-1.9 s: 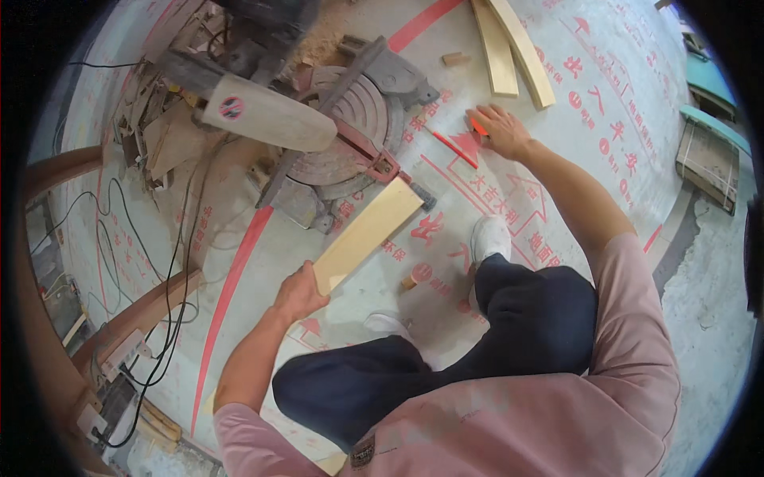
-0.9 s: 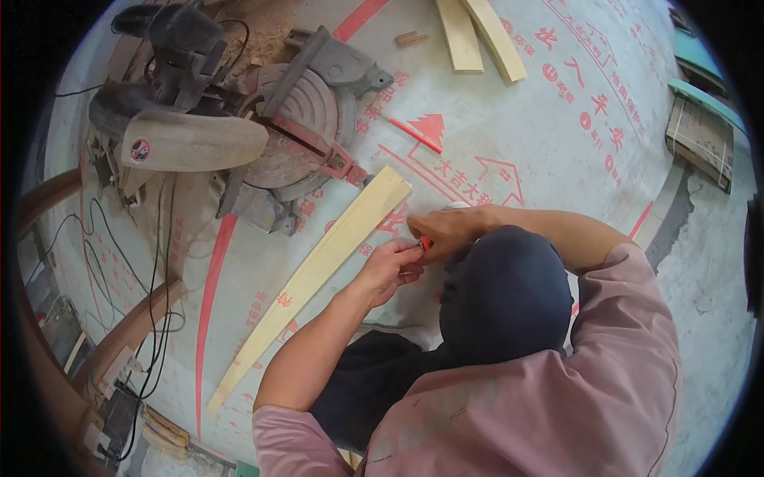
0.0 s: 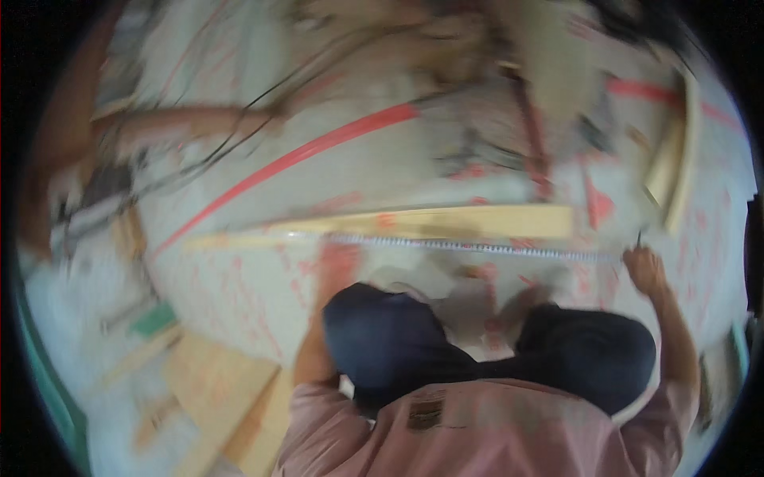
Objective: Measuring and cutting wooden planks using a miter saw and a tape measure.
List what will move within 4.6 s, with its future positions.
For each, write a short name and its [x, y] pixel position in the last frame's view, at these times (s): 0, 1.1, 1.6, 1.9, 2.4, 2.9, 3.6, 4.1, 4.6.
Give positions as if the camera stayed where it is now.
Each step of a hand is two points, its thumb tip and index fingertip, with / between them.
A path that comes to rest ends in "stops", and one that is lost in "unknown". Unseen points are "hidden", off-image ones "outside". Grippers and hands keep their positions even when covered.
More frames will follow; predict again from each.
orange tape measure: [636, 259] [557, 240] [608, 257] [598, 234] [603, 214] [592, 216] [593, 214] [572, 256] [573, 260]
left hand: [296, 262]/[309, 258] [294, 243]/[301, 234] [274, 245]/[277, 239] [277, 254]/[271, 250] [278, 238]/[285, 238] [327, 228]/[326, 232] [344, 232]/[337, 225] [309, 286]/[310, 277] [394, 292]/[383, 290]
right hand: [617, 249]/[620, 251] [579, 222]/[580, 218] [630, 231]/[635, 235] [609, 227]/[615, 229] [601, 213]/[605, 212] [589, 210]/[590, 207] [585, 211]/[591, 208] [563, 256]/[568, 249] [559, 260]/[560, 257]

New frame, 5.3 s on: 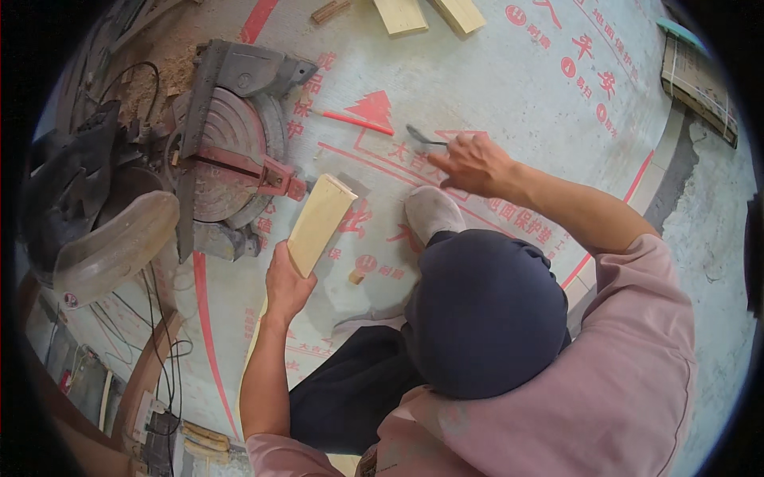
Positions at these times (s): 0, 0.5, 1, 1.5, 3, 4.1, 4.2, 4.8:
long wooden plank: [272, 298] [278, 295] [284, 284] [277, 289] [297, 330] [257, 393] stops
short wooden plank: [456, 12] [456, 12] [456, 12] [456, 12] outside [309, 73] [312, 72] [295, 76]
left hand: [311, 272]/[291, 244] [300, 302]/[296, 266] [295, 305]/[298, 268] [285, 316]/[301, 276] [349, 253]/[337, 229] [317, 183]/[333, 170] [316, 184]/[332, 171] [295, 190]/[307, 171]
right hand: [449, 185]/[443, 166] [407, 193]/[399, 169] [343, 215]/[340, 208] [349, 226]/[347, 207] [447, 6]/[426, 14] [396, 35]/[423, 13] [396, 26]/[425, 4] [368, 1]/outside

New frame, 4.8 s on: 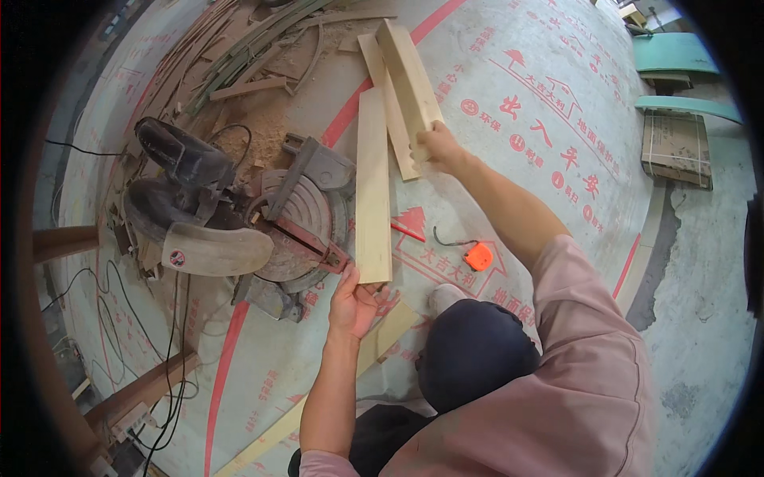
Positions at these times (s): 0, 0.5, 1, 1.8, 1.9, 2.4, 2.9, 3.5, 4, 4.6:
orange tape measure: [479, 256] [479, 256] [479, 256] [479, 256] [477, 257] [471, 260] [478, 255] [419, 289] [400, 309] [383, 326]
red pencil: [407, 231] [407, 231] [407, 231] [407, 231] [382, 239] [450, 251] [449, 262] [348, 348] [317, 380] [287, 406]
short wooden plank: [374, 185] [388, 185] [372, 196] [353, 207] [340, 219] [302, 235] [299, 243] [298, 241] [298, 240] [292, 247]
short wooden plank: [409, 86] [413, 174] [423, 166] [357, 199] [344, 212] [305, 230] [304, 236] [302, 233] [301, 233] [294, 241]
left hand: [355, 268]/[365, 257] [388, 266]/[398, 252] [361, 260]/[384, 251] [338, 279]/[336, 260] [319, 292]/[317, 272] [262, 313]/[258, 309] [282, 312]/[252, 302] [270, 312]/[253, 295] [274, 310]/[250, 295] [274, 316]/[246, 301]
right hand: [418, 134]/[423, 126] [417, 245]/[431, 208] [430, 220]/[423, 214] [430, 235]/[436, 228] [416, 235]/[419, 226] [477, 253]/[468, 238] [486, 261]/[472, 237] [438, 295]/[420, 269] [422, 318]/[402, 292] [409, 332]/[387, 312]

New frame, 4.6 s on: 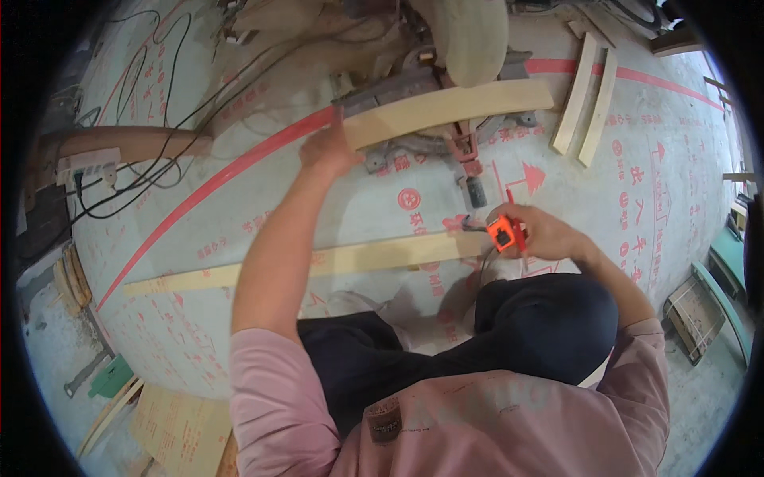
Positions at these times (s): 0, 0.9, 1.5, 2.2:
long wooden plank: [322, 262] [290, 267] [185, 344] [71, 408]
orange tape measure: [504, 233] [295, 310] [287, 469] [121, 396]
red pencil: [517, 223] [361, 243] outside hidden
short wooden plank: [448, 105] [413, 113] [413, 113] hidden
short wooden plank: [450, 103] [413, 109] [413, 109] hidden
left hand: [354, 150]/[335, 115] [281, 291]/[294, 292] [255, 452]/[271, 446] [105, 382]/[113, 365]
right hand: [505, 257]/[493, 225] [418, 265]/[410, 234] [403, 390]/[345, 336] unknown

